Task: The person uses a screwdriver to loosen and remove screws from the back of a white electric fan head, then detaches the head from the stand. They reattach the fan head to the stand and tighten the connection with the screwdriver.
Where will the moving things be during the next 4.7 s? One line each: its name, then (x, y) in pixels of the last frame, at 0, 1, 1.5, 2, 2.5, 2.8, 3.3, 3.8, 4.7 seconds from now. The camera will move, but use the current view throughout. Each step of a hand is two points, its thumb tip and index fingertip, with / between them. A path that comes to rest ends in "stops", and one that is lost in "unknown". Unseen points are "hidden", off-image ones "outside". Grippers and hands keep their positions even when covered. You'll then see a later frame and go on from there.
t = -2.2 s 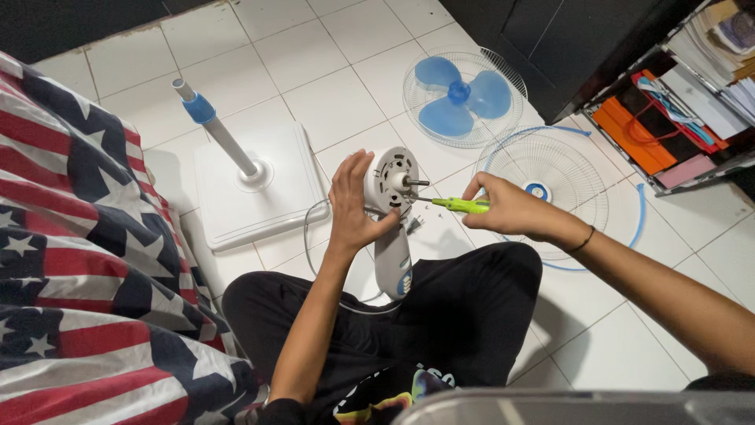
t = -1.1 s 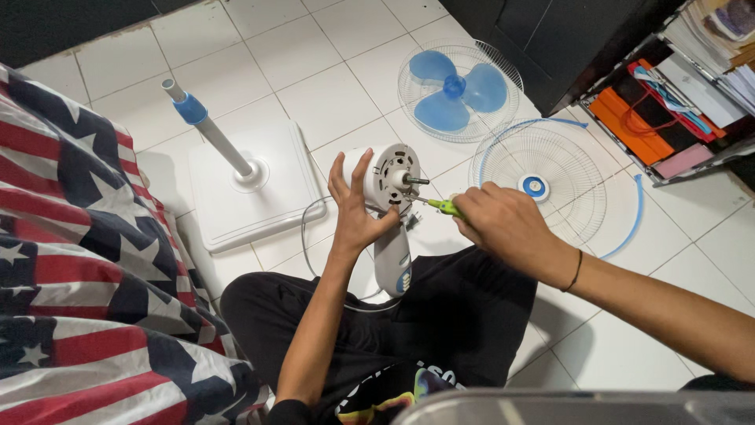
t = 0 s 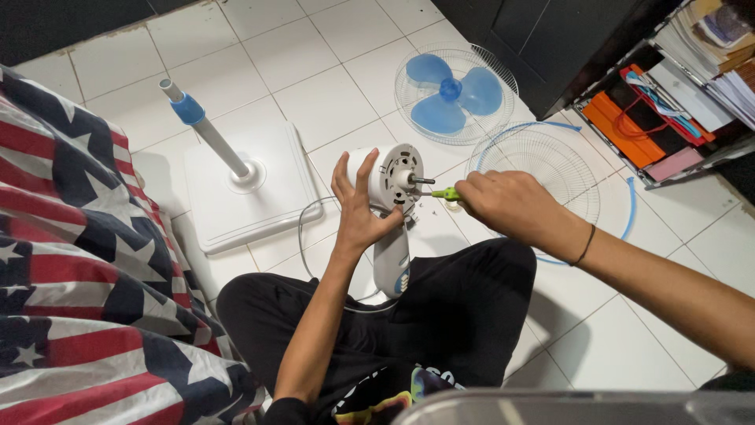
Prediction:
white fan motor head: (394, 190) (388, 189) (387, 188) (388, 190) (389, 188) (383, 188) (385, 189) (381, 186) (378, 188)
left hand: (399, 213)/(376, 154) (394, 212)/(368, 155) (393, 208)/(366, 153) (393, 210)/(366, 154) (393, 210)/(366, 153) (386, 207)/(359, 152) (388, 210)/(361, 154) (387, 205)/(356, 151) (385, 208)/(354, 153)
right hand: (461, 203)/(471, 195) (455, 204)/(467, 210) (462, 198)/(467, 192) (465, 202)/(456, 183) (459, 207)/(460, 200) (458, 199)/(459, 189) (448, 204)/(456, 192) (449, 209)/(455, 194) (445, 190)/(447, 215)

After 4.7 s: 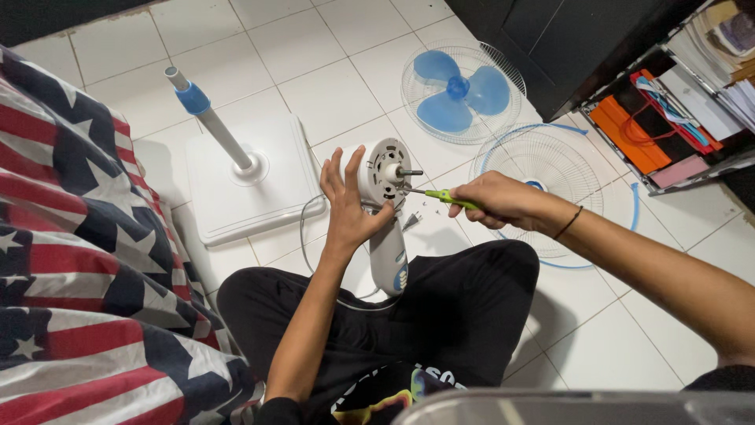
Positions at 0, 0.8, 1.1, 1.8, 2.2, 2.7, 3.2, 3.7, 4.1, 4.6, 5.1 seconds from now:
right hand: (452, 192)/(454, 218) (454, 205)/(466, 194) (450, 189)/(460, 214) (455, 208)/(472, 199) (454, 196)/(459, 217) (465, 204)/(467, 198) (459, 207)/(464, 200) (449, 200)/(453, 209) (453, 204)/(452, 185) (449, 191)/(446, 210) (453, 197)/(464, 190)

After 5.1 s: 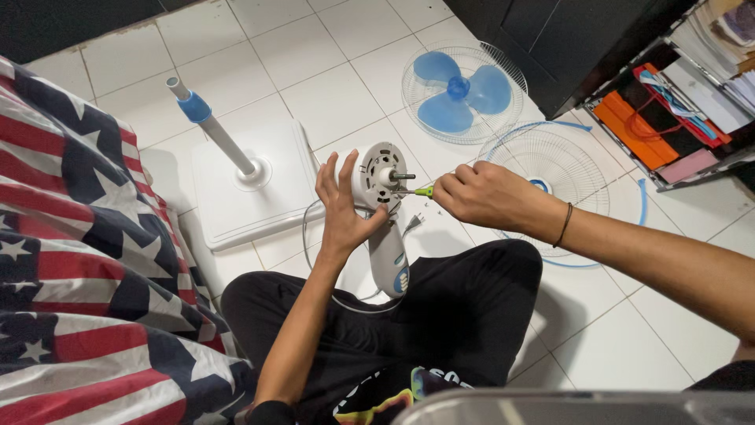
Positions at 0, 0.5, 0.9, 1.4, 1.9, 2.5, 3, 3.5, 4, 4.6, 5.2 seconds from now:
right hand: (447, 194)/(457, 186) (445, 181)/(457, 206) (442, 194)/(454, 186) (453, 194)/(466, 191) (440, 195)/(446, 213) (447, 205)/(457, 195) (443, 194)/(450, 215) (447, 203)/(452, 190) (439, 202)/(452, 212) (459, 204)/(455, 194) (441, 204)/(453, 210)

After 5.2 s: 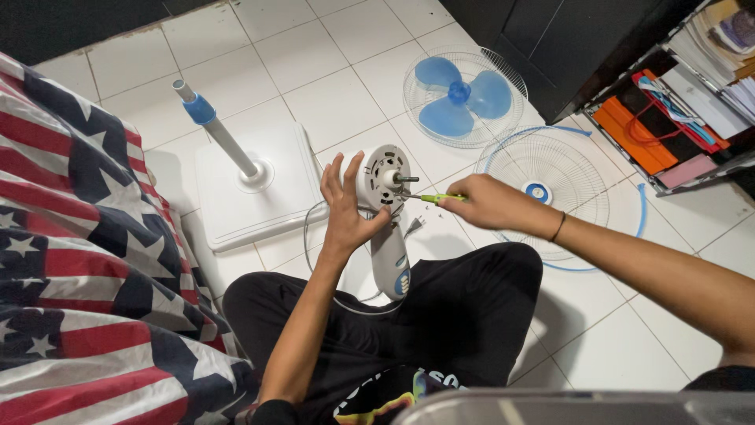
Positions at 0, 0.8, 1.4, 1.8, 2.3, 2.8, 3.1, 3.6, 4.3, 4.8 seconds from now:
right hand: (442, 204)/(454, 211) (448, 199)/(441, 180) (437, 191)/(443, 212) (447, 198)/(448, 181) (440, 210)/(456, 204) (446, 208)/(457, 193) (448, 206)/(457, 196) (443, 189)/(447, 215) (445, 199)/(460, 189) (441, 203)/(454, 209)

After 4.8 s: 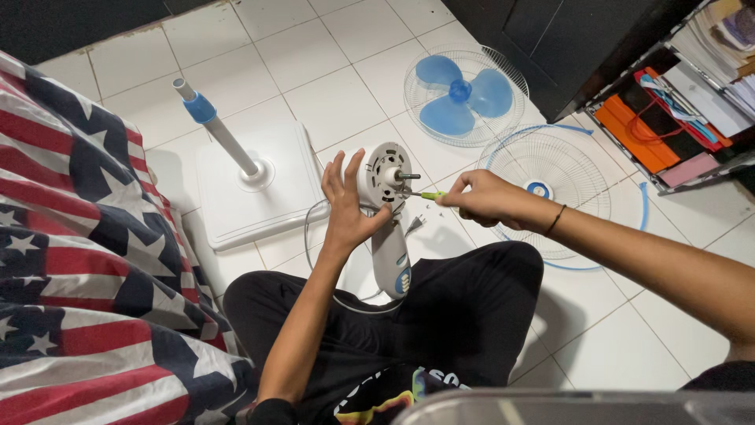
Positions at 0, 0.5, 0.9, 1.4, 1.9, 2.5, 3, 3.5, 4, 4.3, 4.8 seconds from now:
right hand: (441, 201)/(454, 206) (444, 197)/(457, 190) (442, 190)/(454, 211) (451, 192)/(449, 180) (435, 203)/(450, 194) (452, 197)/(449, 186) (438, 201)/(452, 197) (443, 211)/(450, 196) (448, 208)/(467, 203) (443, 210)/(464, 206) (445, 204)/(457, 207)

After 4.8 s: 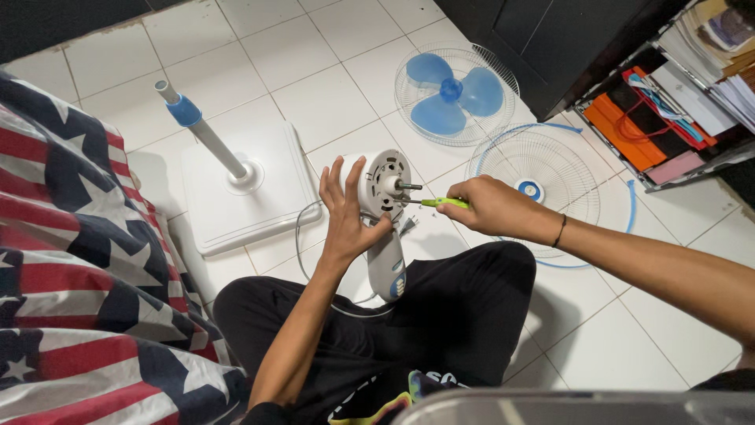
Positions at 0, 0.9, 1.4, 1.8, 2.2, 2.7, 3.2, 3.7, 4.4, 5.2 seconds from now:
white fan motor head: (386, 197) (384, 194) (385, 196) (385, 197) (387, 197) (373, 194) (353, 192) (361, 184) (365, 182) (369, 210)
green-handled screwdriver: (441, 203) (440, 199) (441, 203) (440, 204) (443, 205) (431, 200) (446, 192) (421, 205) (418, 207) (465, 210)
left hand: (388, 220)/(362, 160) (386, 216)/(360, 158) (387, 218)/(360, 159) (390, 220)/(361, 161) (391, 221)/(364, 161) (376, 214)/(348, 159) (352, 209)/(328, 158) (359, 202)/(334, 152) (363, 201)/(339, 151) (365, 229)/(336, 174)
right hand: (441, 210)/(453, 212) (446, 209)/(452, 197) (445, 218)/(456, 208) (444, 218)/(458, 208) (446, 216)/(463, 214) (434, 214)/(447, 205) (434, 196)/(446, 207) (415, 210)/(423, 213) (412, 207)/(417, 208) (438, 218)/(442, 199)

